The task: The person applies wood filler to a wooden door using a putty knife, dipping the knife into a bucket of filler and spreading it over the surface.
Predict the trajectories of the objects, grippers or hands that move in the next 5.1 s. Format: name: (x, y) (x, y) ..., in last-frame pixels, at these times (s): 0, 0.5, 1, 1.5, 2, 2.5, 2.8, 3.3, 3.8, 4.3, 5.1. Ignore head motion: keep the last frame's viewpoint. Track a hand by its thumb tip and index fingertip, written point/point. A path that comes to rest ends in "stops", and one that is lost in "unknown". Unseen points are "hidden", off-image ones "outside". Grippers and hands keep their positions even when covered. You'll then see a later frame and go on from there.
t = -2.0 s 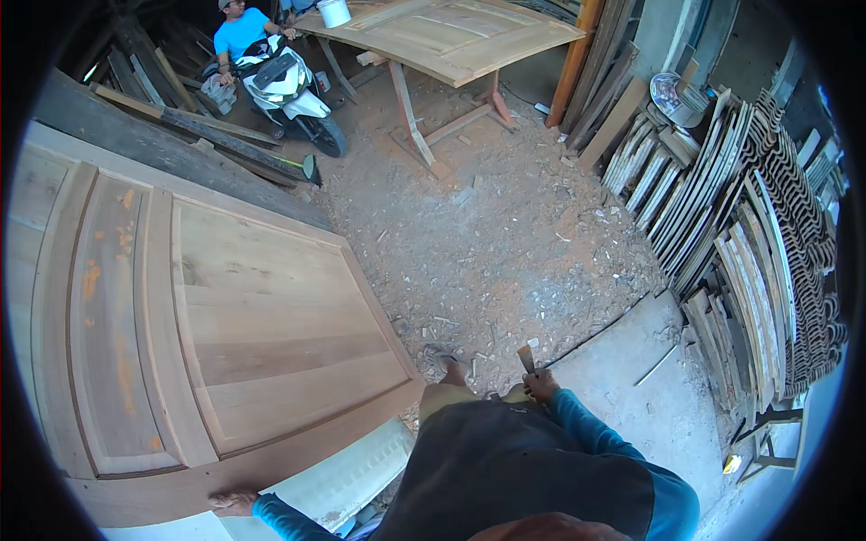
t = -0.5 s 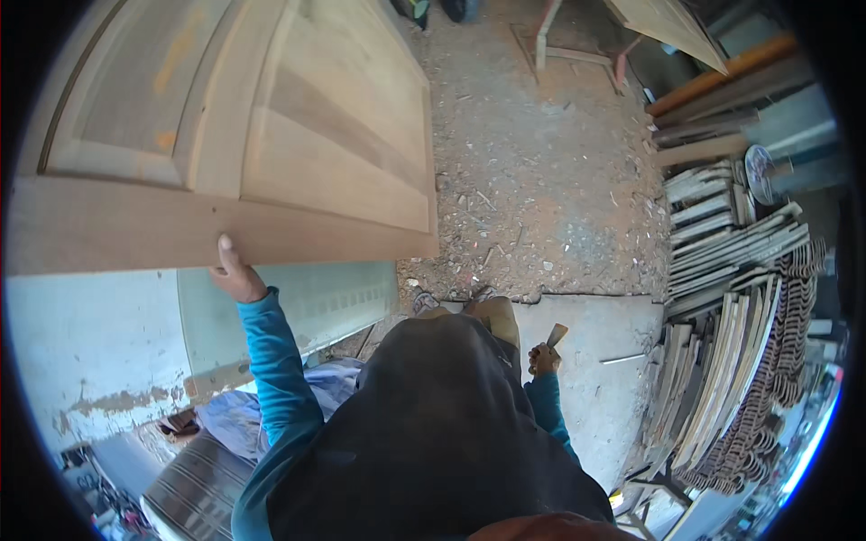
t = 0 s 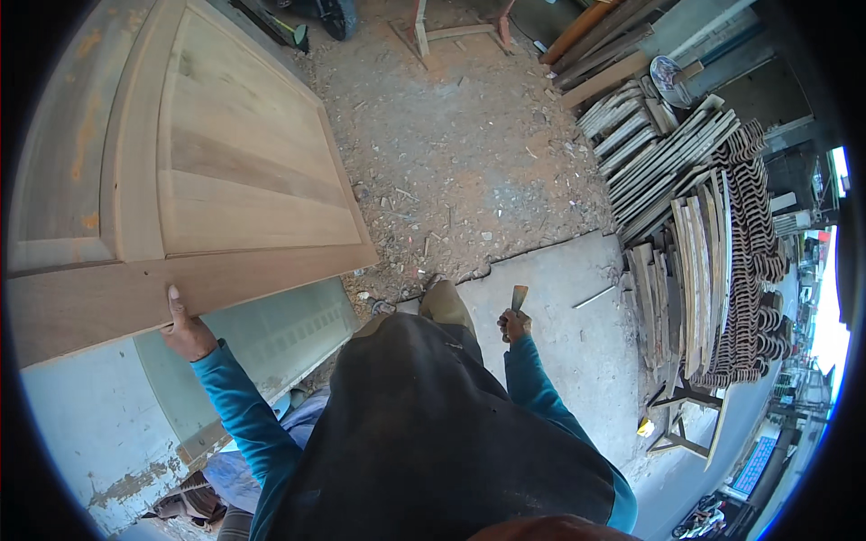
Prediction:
metal putty knife: (518, 298) (493, 362) (491, 343) (498, 344) (484, 350) (489, 348) (487, 346) (488, 351) (475, 362) (489, 314) (509, 240)
left hand: (170, 289)/(169, 281) (169, 285)/(167, 276) (170, 286)/(164, 280) (173, 285)/(172, 282) (179, 276)/(157, 272) (180, 275)/(162, 276) (179, 276)/(162, 274) (178, 275)/(169, 268) (201, 303)/(190, 294) (343, 291)/(333, 291) (335, 264)/(329, 270)
right hand: (506, 313)/(504, 319) (481, 369)/(479, 375) (478, 354)/(475, 360) (485, 357)/(481, 362) (474, 361)/(467, 364) (478, 359)/(473, 362) (476, 357)/(470, 360) (477, 360)/(472, 365) (463, 370)/(464, 378) (515, 372)/(515, 379) (497, 249)/(494, 253)

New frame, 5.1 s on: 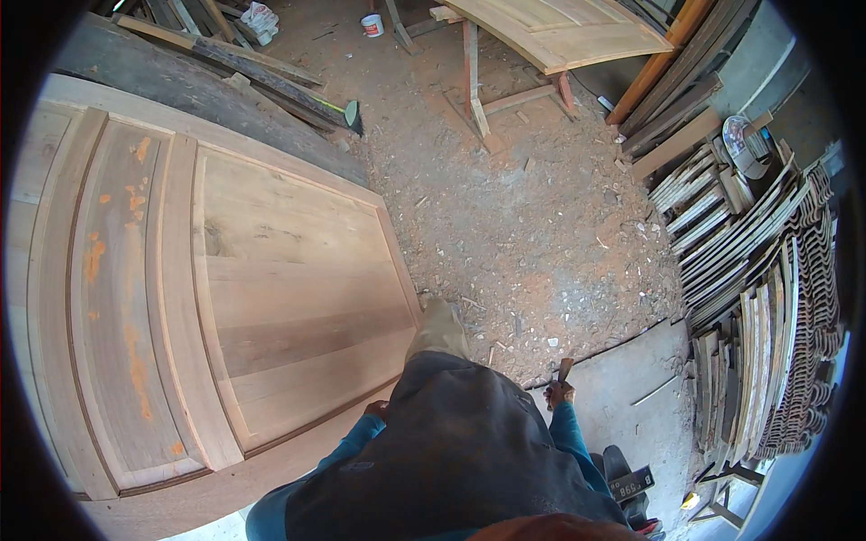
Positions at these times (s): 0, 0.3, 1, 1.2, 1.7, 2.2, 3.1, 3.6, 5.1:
metal putty knife: (564, 371) (540, 269) (470, 63) (456, 24) outside outside (464, 7) (468, 7) (438, 56)
left hand: (394, 403)/(389, 403) (388, 352)/(389, 359) (361, 205)/(362, 205) (364, 191)/(363, 199) (348, 140)/(348, 146) (360, 16)/(360, 18) outside outside (474, 16)/(482, 13)
right hand: (551, 381)/(548, 384) (528, 279)/(526, 285) (466, 67)/(462, 79) (449, 27)/(445, 37) outside/(447, 1) outside/(454, 7) (455, 5)/(457, 16) (459, 4)/(460, 15) (426, 52)/(424, 58)

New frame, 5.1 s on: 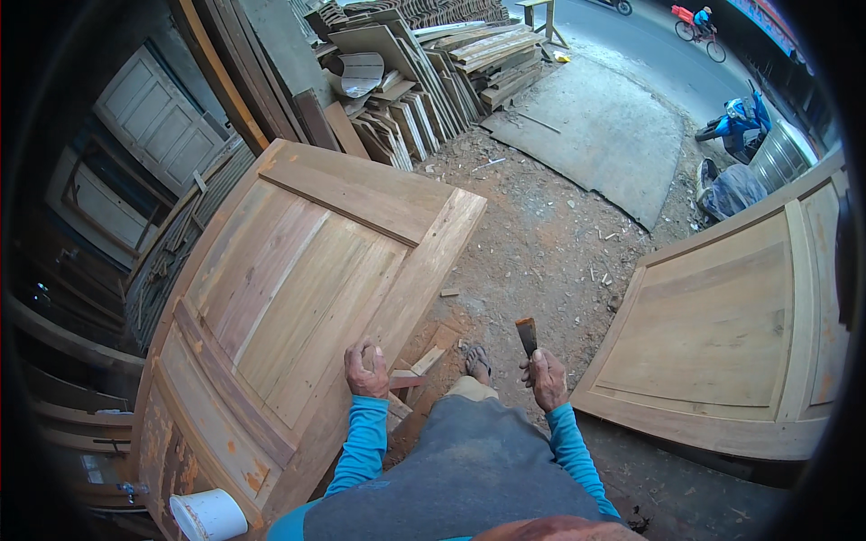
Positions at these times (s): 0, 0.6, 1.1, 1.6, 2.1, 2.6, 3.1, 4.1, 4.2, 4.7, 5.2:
metal putty knife: (528, 337) (562, 262) (628, 189) (673, 158) (700, 160) (706, 135) (707, 133) (705, 147) (703, 151) (657, 144) (631, 167)
left hand: (376, 352)/(365, 341) (406, 240)/(403, 235) (531, 141)/(527, 137) (590, 119)/(589, 119) (631, 73)/(633, 73) (649, 90)/(650, 90) (659, 93)/(660, 95) (682, 115)/(687, 122) (683, 119)/(688, 127) (693, 147)/(697, 158) (685, 183)/(688, 196)
right hand: (538, 351)/(526, 363) (562, 275)/(558, 286) (628, 195)/(624, 200) (673, 163)/(669, 166) (696, 160)/(693, 163) (704, 134)/(701, 137) (703, 131)/(700, 134) (700, 141)/(694, 142) (698, 144)/(692, 144) (656, 139)/(654, 141) (629, 159)/(630, 162)

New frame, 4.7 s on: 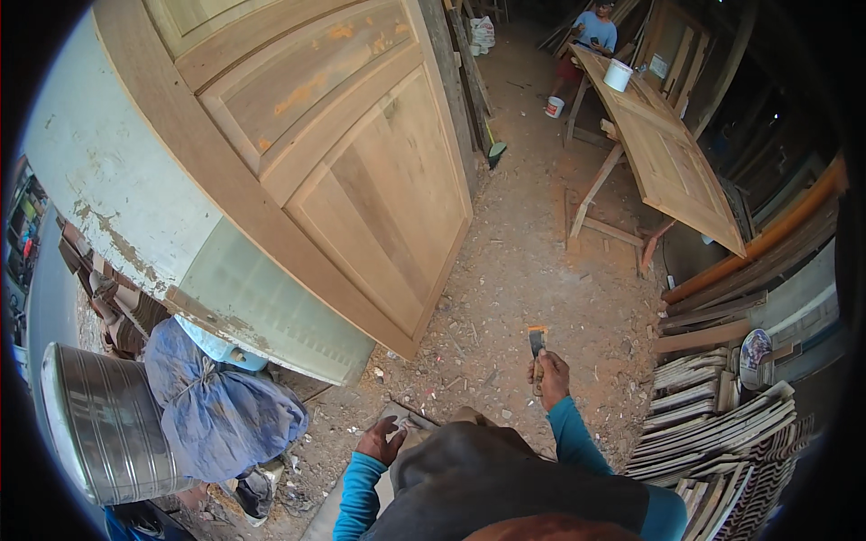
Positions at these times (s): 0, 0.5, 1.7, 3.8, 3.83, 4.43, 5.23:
metal putty knife: (537, 344) (567, 291) (626, 175) (580, 188) (582, 189) (632, 163) (626, 125)
left hand: (406, 434)/(394, 418) (453, 336)/(445, 322) (553, 137)/(554, 132) (569, 114)/(572, 119) (569, 115)/(573, 119) (571, 123)/(574, 127) (557, 109)/(557, 112)
right hand: (541, 350)/(534, 361) (574, 298)/(565, 306) (624, 177)/(621, 180) (574, 181)/(580, 190) (573, 180)/(578, 189) (634, 162)/(632, 166) (623, 121)/(620, 126)

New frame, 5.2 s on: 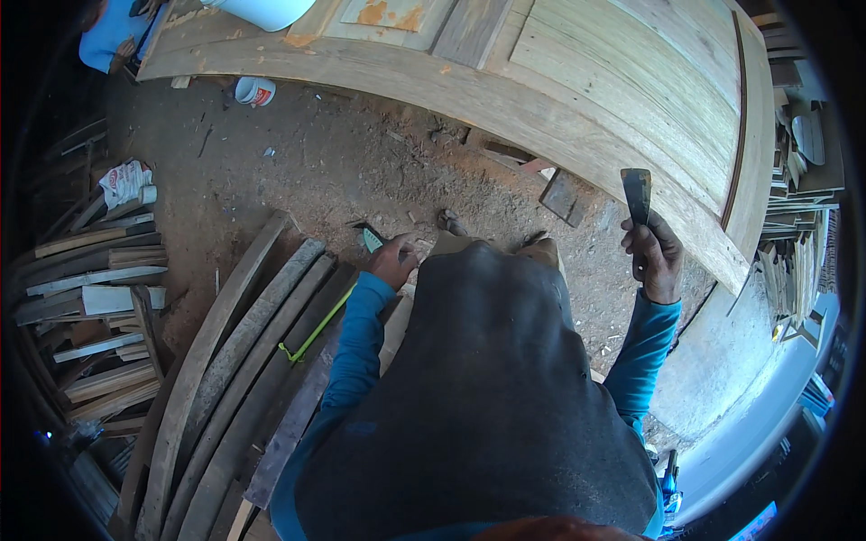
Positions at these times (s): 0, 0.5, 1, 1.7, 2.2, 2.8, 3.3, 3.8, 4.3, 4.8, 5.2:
metal putty knife: (637, 196) (501, 114) (453, 43) (438, 50) (433, 33) outside outside outside outside outside outside
round white bucket lid: outside outside outside outside outside outside outside outside outside (212, 23) (207, 23)
left hand: (417, 255)/(408, 236) (321, 134)/(313, 114) (244, 70)/(236, 62) outside outside outside outside outside (163, 9)/outside (175, 44)/(189, 34) (172, 43)/(186, 32)
right hand: (644, 226)/(630, 218) (514, 141)/(506, 132) (465, 63)/(465, 52) (448, 67)/(442, 53) (445, 51)/(445, 35) outside outside outside outside (292, 4)/(299, 0) outside

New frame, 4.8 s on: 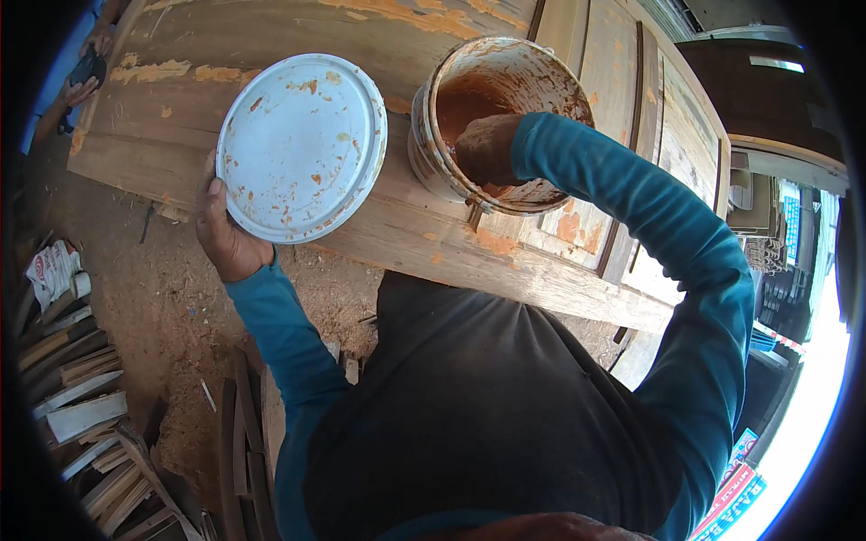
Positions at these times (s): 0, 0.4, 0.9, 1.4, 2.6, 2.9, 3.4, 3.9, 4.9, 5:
metal putty knife: (492, 143) (510, 129) (642, 202) (596, 203) (577, 168) (582, 169) (585, 153) (581, 137) (577, 199) (572, 215)
round white bucket lid: (300, 149) (294, 147) (441, 99) (448, 84) (465, 107) (465, 106) (462, 102) (460, 104) (463, 112) (462, 111)
left hand: (211, 184)/(221, 146) (207, 182)/(215, 143) (329, 90)/(324, 45) (359, 66)/(352, 38) (392, 77)/(371, 44) (389, 76)/(369, 44) (388, 73)/(358, 44) (393, 77)/(361, 45) (394, 77)/(377, 42) (387, 75)/(370, 42)
right hand: (477, 173)/(485, 170) (550, 112)/(551, 126) (655, 220)/(643, 213) (605, 230)/(605, 210) (597, 185)/(589, 168) (601, 186)/(589, 169) (602, 166)/(589, 150) (600, 158)/(591, 139) (595, 216)/(588, 201) (592, 235)/(584, 220)

